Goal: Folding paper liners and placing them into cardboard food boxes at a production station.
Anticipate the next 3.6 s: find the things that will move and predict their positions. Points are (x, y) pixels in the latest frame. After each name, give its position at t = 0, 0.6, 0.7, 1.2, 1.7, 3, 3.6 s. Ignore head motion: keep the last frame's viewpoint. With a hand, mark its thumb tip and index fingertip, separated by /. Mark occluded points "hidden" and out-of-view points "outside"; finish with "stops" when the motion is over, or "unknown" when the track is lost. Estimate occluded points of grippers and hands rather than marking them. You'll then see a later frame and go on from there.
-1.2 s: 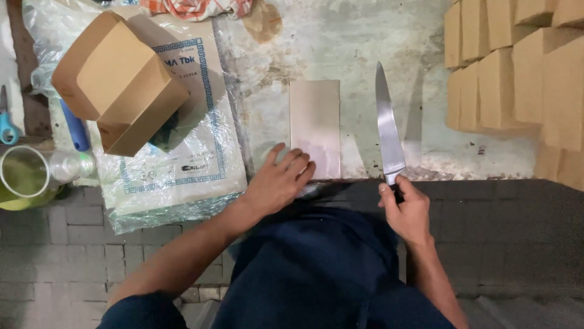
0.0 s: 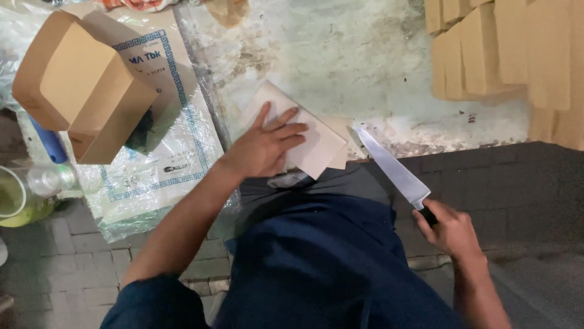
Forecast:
large kitchen knife with black handle: (401, 178) (382, 191) (381, 191) (376, 189) (363, 179) (336, 155) (378, 130)
folded beige paper liner: (297, 130) (286, 117) (286, 117) (286, 116) (290, 116) (310, 132) (306, 141)
left hand: (287, 156)/(305, 141) (322, 167)/(319, 121) (322, 168)/(318, 121) (320, 160)/(317, 122) (327, 147)/(312, 112) (327, 135)/(306, 92) (319, 130)/(307, 95)
right hand: (419, 216)/(422, 204) (400, 227)/(405, 213) (400, 227)/(405, 212) (395, 228)/(397, 213) (382, 219)/(385, 204) (335, 189)/(345, 178) (377, 175)/(389, 165)

